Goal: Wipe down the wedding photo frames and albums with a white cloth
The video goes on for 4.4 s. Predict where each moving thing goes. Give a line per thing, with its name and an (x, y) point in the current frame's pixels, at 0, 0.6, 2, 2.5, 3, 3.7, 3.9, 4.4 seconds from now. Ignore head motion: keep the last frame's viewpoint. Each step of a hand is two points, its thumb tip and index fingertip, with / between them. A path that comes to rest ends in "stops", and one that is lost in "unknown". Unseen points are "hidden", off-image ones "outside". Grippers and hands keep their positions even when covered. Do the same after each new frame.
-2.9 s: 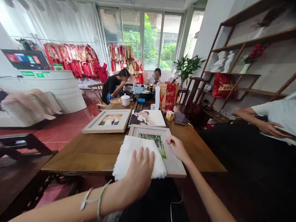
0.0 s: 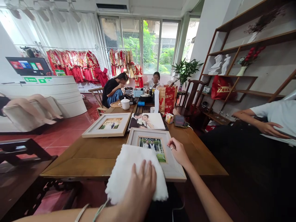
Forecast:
white cloth: (136, 173) (134, 133) (134, 139) (142, 179) (142, 133) (159, 175) (154, 161) (152, 129)
left hand: (147, 181)/(155, 169) (137, 141)/(144, 134) (140, 148)/(148, 139) (139, 211)/(160, 168) (146, 142)/(153, 130) (166, 204)/(175, 171) (160, 176)/(166, 157) (153, 136)/(163, 131)
right hand: (172, 145)/(169, 146) (171, 145)/(169, 146) (171, 146)/(169, 146) (171, 146)/(169, 146) (172, 146)/(169, 146) (171, 146)/(168, 146) (171, 145)/(168, 146) (170, 147)/(162, 147)

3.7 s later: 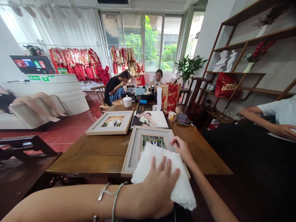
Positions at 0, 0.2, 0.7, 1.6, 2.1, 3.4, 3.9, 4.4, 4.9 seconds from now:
white cloth: (163, 173) (157, 160) (155, 127) (153, 166) (130, 142) (144, 141) (153, 131) (164, 176) (107, 158)
left hand: (171, 202)/(179, 170) (163, 175)/(170, 155) (156, 134)/(166, 129) (161, 189)/(169, 166) (132, 160)/(143, 144) (148, 151)/(156, 140) (154, 141)/(165, 137) (155, 192)/(181, 190) (107, 167)/(123, 154)
right hand: (174, 144)/(172, 144) (175, 144)/(172, 144) (173, 145)/(165, 145) (168, 145)/(162, 138) (168, 145)/(163, 139) (167, 145)/(163, 139) (171, 144)/(163, 141) (172, 143)/(170, 137) (172, 143)/(172, 146)

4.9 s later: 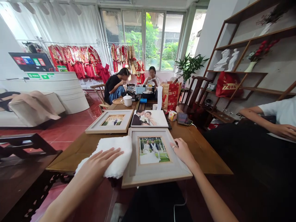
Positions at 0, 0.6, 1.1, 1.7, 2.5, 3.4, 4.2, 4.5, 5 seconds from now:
white cloth: (107, 157) (101, 154) (101, 157) stops
wooden frame with garden wedding photo: (154, 150) (157, 150) (157, 150) (159, 153) (112, 113) (110, 116) stops
left hand: (107, 166)/(123, 153) (100, 169)/(116, 151) (137, 152)/(128, 157) (134, 153)/(130, 160) (96, 112)/(92, 116) unknown
right hand: (172, 143)/(172, 146) (177, 144)/(175, 145) (176, 144)/(175, 141) (188, 166)/(187, 157) (122, 126)/(124, 120) (118, 128)/(120, 122) (168, 118)/(167, 118) stops

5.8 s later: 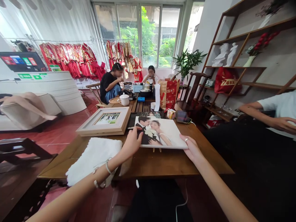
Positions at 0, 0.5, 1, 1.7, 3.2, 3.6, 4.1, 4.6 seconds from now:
white cloth: (95, 160) (95, 160) (95, 160) (95, 160) (95, 160) (96, 161) (99, 157) (119, 149)
white album with couple portrait: (159, 132) (160, 147) (159, 148) stops
left hand: (142, 133)/(142, 130) (142, 151)/(136, 141) (146, 154)/(137, 144) (144, 153)/(135, 144) (139, 157)/(136, 143) (96, 186)/(100, 161) (99, 172)/(105, 160) (114, 148)/(114, 148)
right hand: (179, 135)/(180, 136) (178, 141)/(178, 140) (176, 143)/(176, 140) (175, 142)/(176, 137) (171, 140)/(169, 134) stops

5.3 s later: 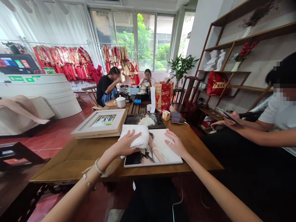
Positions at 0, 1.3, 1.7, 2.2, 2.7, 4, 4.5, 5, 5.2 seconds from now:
white cloth: (135, 138) (139, 131) (140, 149) (146, 135) (153, 149) (142, 146) (148, 136) (153, 157) (156, 153)
left hand: (137, 150)/(141, 134) (146, 140)/(148, 127) (146, 169)/(154, 147) (155, 145)/(155, 131) (163, 170)/(165, 147) (149, 161)/(154, 143) (157, 145)/(157, 132) (161, 179)/(165, 152) (166, 173)/(167, 149)

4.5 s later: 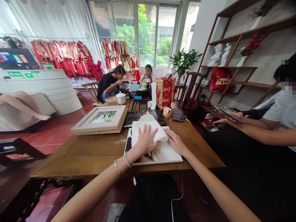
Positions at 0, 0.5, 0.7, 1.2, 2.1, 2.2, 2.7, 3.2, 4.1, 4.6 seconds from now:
white cloth: (148, 133) (153, 154) (156, 151) (163, 159) (152, 131) (152, 143) (135, 140) (134, 133) (136, 135) (138, 140)
left hand: (158, 142)/(158, 129) (161, 176)/(166, 149) (167, 171)/(168, 147) (180, 180)/(175, 150) (158, 143)/(164, 132) (158, 160)/(164, 143) (143, 150)/(146, 137) (143, 140)/(148, 128) (146, 140)/(150, 129) (148, 154)/(154, 138)

